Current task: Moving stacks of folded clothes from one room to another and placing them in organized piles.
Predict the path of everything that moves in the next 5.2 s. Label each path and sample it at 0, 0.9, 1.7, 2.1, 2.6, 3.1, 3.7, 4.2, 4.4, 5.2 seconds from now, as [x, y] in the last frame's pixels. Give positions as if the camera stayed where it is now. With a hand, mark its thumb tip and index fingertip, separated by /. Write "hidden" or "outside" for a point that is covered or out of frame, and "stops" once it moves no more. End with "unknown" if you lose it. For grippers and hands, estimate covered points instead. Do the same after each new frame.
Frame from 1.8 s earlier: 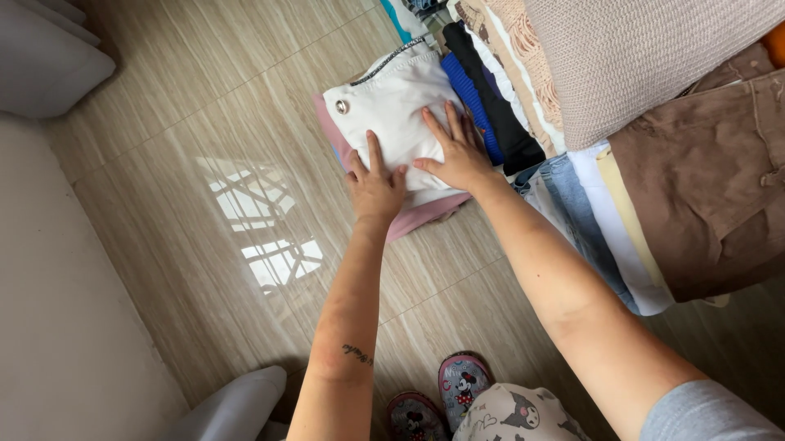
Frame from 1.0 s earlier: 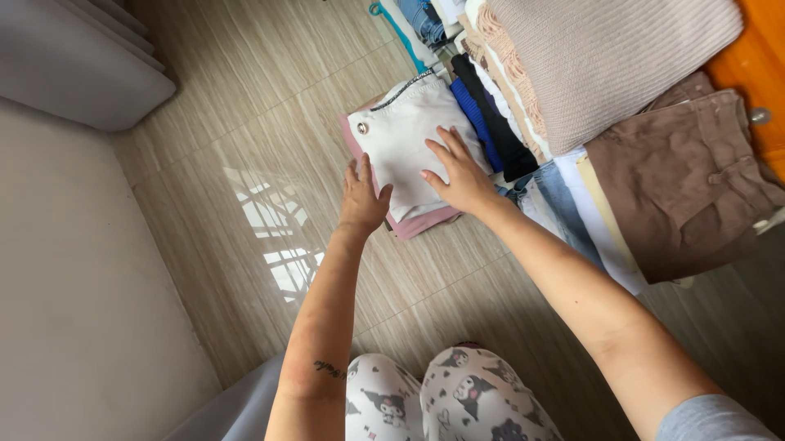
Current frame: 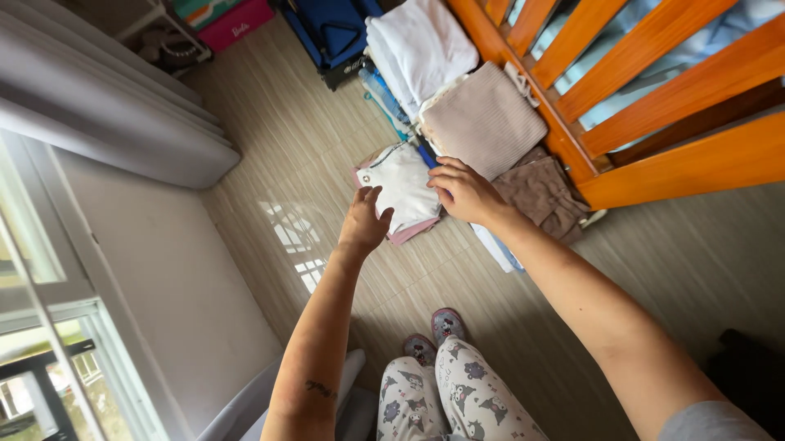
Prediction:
left hand: [391, 210]/[378, 186] [552, 229]/[576, 174] [681, 298]/[664, 279] [747, 345]/[725, 331] outside outside outside outside outside outside
right hand: [438, 189]/[431, 185] [567, 196]/[561, 147] [699, 277]/[702, 214] [783, 347]/outside outside outside outside outside outside outside

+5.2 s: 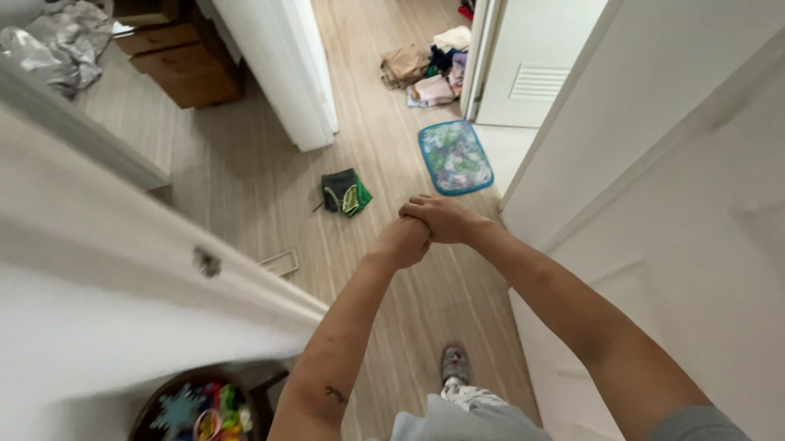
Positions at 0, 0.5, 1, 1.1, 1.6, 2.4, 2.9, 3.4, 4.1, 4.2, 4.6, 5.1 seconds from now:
left hand: [425, 241]/[420, 245] [460, 203]/[456, 204] [448, 163]/[443, 166] [441, 153]/[437, 155] [412, 118]/[408, 121] [412, 75]/[410, 80] [428, 42]/[428, 47] [427, 24]/[425, 28] outside outside outside outside
right hand: [424, 234]/[403, 216] [458, 191]/[441, 175] [446, 149]/[431, 133] [439, 137]/[425, 122] [409, 105]/[396, 88] [411, 57]/[400, 45] [428, 26]/[416, 13] [425, 8]/outside outside outside outside outside

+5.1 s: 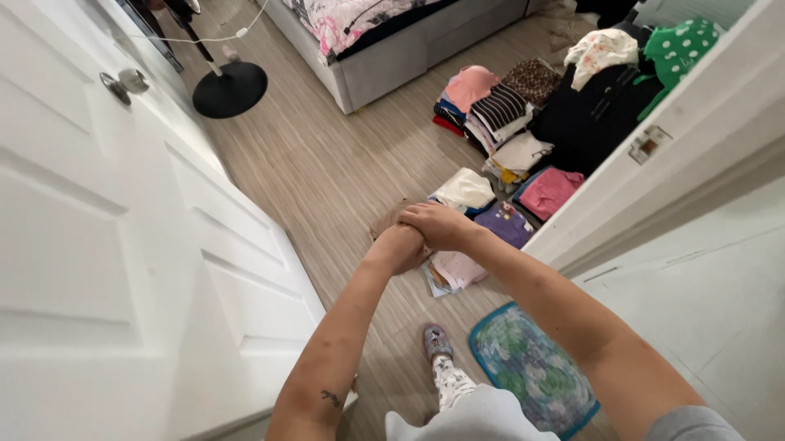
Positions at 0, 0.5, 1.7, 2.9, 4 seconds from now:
left hand: [426, 247]/[420, 246] [420, 186]/[417, 186] [379, 116]/[380, 119] [453, 101]/[448, 104] [468, 72]/[470, 74]
right hand: [423, 238]/[401, 223] [416, 172]/[401, 159] [376, 102]/[366, 89] [456, 88]/[449, 69] [472, 58]/[481, 37]

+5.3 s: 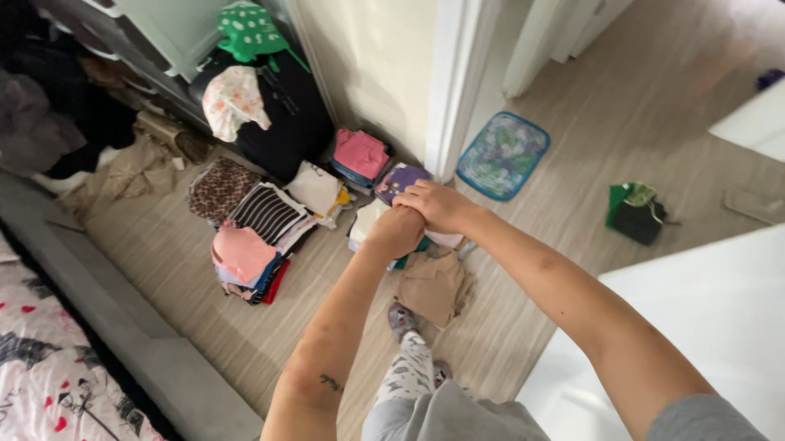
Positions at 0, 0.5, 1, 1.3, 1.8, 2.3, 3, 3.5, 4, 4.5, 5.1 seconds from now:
left hand: [423, 230]/[418, 229] [433, 251]/[428, 249] [413, 264]/[409, 255] [397, 270]/[406, 253] [391, 248]/[381, 217] [427, 250]/[427, 241] [420, 244]/[423, 240] [425, 246]/[428, 243] [424, 251]/[427, 247] [420, 245]/[422, 243] [413, 264]/[414, 262]
right hand: [417, 216]/[397, 207] [433, 239]/[411, 226] [400, 258]/[385, 235] [388, 265]/[384, 234] [434, 265]/[437, 259] [479, 278]/[479, 276] [476, 282]/[485, 273] [482, 283]/[484, 278] [474, 282]/[479, 279] [482, 279]/[488, 279] [469, 296]/[485, 297]

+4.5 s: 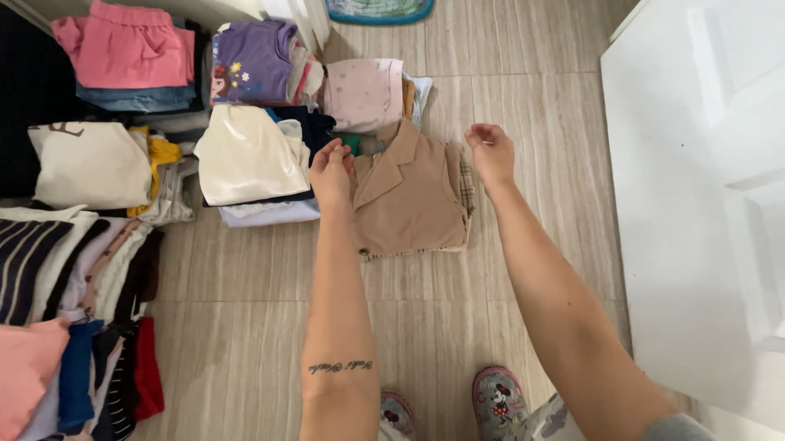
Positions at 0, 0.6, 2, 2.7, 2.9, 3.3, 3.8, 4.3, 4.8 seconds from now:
stack of folded clothes with tan blazer on top: [411, 194] [411, 194] [431, 213] [445, 200] [447, 177] [469, 98] hidden hidden hidden
left hand: [338, 147]/[340, 142] [351, 194]/[352, 190] [382, 228]/[384, 241] [398, 230]/[392, 225] [393, 215]/[388, 205] [349, 149]/[378, 163] outside/[322, 41] unknown
right hand: [469, 133]/[475, 129] [462, 178]/[484, 165] [465, 219]/[464, 230] [477, 209]/[480, 197] [480, 189]/[489, 177] [501, 158]/[514, 148] outside/[594, 21] unknown

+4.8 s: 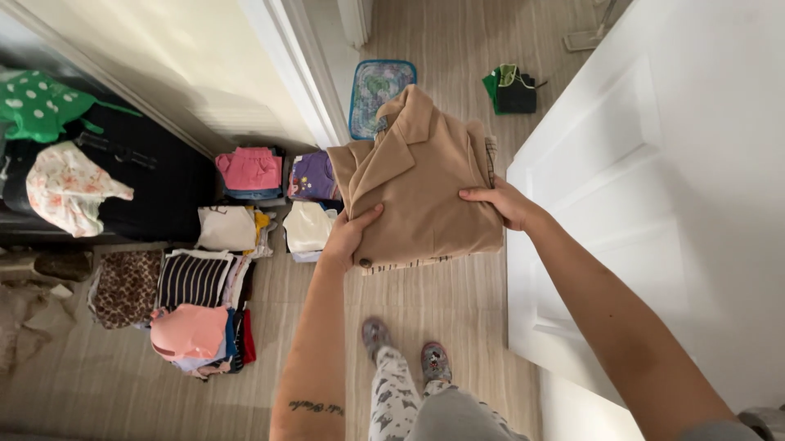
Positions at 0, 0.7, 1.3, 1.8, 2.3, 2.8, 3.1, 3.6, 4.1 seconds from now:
stack of folded clothes with tan blazer on top: [421, 186] [409, 130] [411, 94] [453, 37] outside outside outside outside outside
left hand: [378, 206]/[373, 199] [333, 115]/[362, 124] [355, 87]/[371, 100] [390, 28]/[404, 42] outside outside outside outside outside
right hand: [461, 192]/[467, 177] [447, 135]/[456, 129] [443, 97]/[456, 94] [489, 35]/[497, 41] outside/[532, 9] outside outside outside outside

